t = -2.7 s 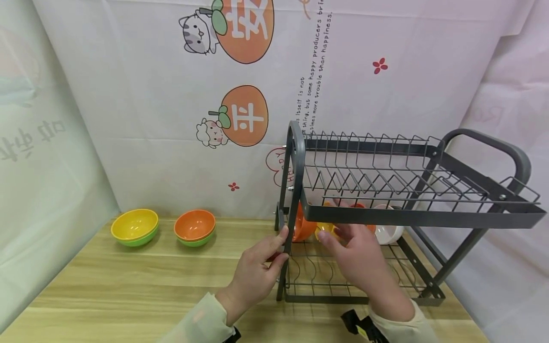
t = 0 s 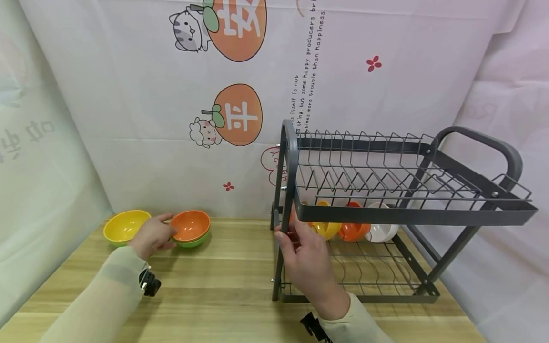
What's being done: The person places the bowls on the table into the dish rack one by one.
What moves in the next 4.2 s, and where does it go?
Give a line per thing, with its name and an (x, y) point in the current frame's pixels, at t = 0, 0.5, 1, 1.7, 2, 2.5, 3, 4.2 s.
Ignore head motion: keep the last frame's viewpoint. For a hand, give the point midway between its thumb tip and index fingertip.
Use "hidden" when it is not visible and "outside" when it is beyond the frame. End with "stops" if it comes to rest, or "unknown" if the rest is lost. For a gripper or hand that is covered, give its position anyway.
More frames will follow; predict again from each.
orange plastic bowl: (190, 226) (191, 227) (190, 228) (187, 230) (186, 230) (189, 225) (200, 228) (236, 271)
left hand: (179, 224) (179, 225) (179, 227) (180, 219) (179, 220) (181, 218) (192, 220) (232, 259)
right hand: (288, 218) (288, 218) (287, 218) (285, 218) (282, 227) (283, 222) (288, 218) (295, 227)

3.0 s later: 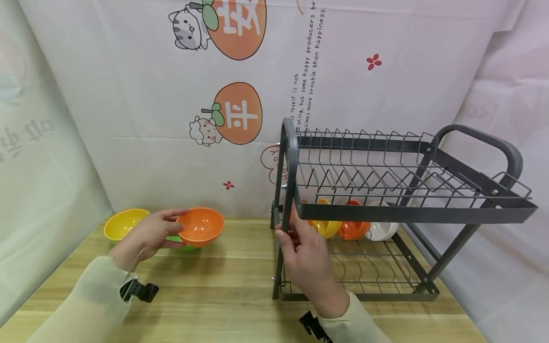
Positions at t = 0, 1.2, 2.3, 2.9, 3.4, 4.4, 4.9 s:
orange plastic bowl: (201, 227) (242, 271) (277, 283) (314, 276) (338, 249) (307, 255) (300, 255)
left hand: (192, 219) (232, 258) (265, 270) (274, 250) (286, 243) stops
right hand: (288, 216) (295, 226) (303, 264) (341, 258) (353, 239) (308, 250) (300, 250)

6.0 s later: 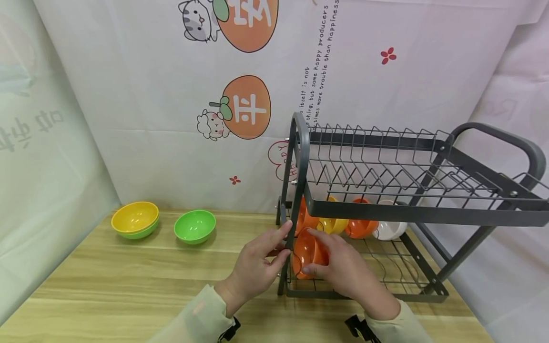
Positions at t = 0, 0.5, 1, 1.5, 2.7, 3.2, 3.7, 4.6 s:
green plastic bowl: (195, 227) (195, 227) (195, 227) (195, 227) (195, 227) (196, 227) (198, 226) (212, 234)
left hand: (295, 238) (295, 239) (295, 239) (291, 239) (180, 224) (187, 225) (191, 226) (204, 233)
right hand: (310, 249) (310, 249) (319, 234) (313, 224) (297, 218) stops

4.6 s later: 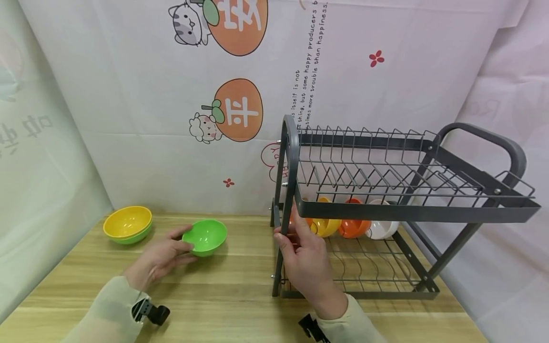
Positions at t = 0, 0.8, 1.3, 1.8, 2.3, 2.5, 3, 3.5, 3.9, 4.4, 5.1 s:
green plastic bowl: (205, 237) (228, 253) (242, 270) (251, 280) (265, 281) (278, 283) (337, 269) (358, 248) (350, 252) (340, 253) (335, 253)
left hand: (197, 236) (218, 250) (230, 265) (238, 272) (252, 277) (262, 277) (280, 253) (290, 237) stops
right hand: (288, 219) (291, 219) (281, 277) (277, 273) (291, 269) (303, 267) (364, 254) (368, 241) (354, 246) (342, 249) (342, 251)

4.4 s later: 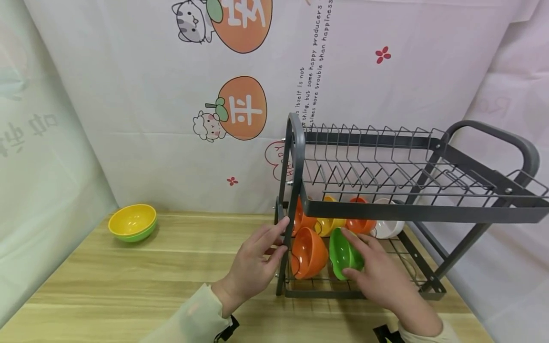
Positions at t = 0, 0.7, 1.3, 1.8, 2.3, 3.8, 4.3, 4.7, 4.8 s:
left hand: (292, 235) (292, 235) (292, 235) (292, 236) (288, 239) (126, 204) (115, 225) (121, 233) (122, 234)
right hand: (347, 248) (346, 251) (348, 254) (347, 236) (311, 226) (294, 221) stops

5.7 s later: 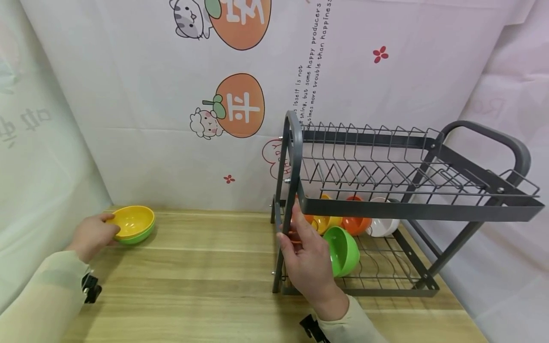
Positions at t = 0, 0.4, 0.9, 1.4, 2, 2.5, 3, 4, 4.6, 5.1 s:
yellow plastic bowl: (132, 222) (133, 223) (134, 222) (147, 213) (201, 228) (242, 265) (258, 275) (323, 278) (395, 243) (386, 249)
left hand: (119, 222) (120, 220) (121, 215) (136, 209) (188, 224) (229, 254) (245, 264) (273, 252) (290, 241) (293, 236)
right hand: (291, 219) (292, 219) (292, 219) (291, 219) (291, 221) (291, 220) (294, 245) (349, 251) (414, 231) (387, 240)

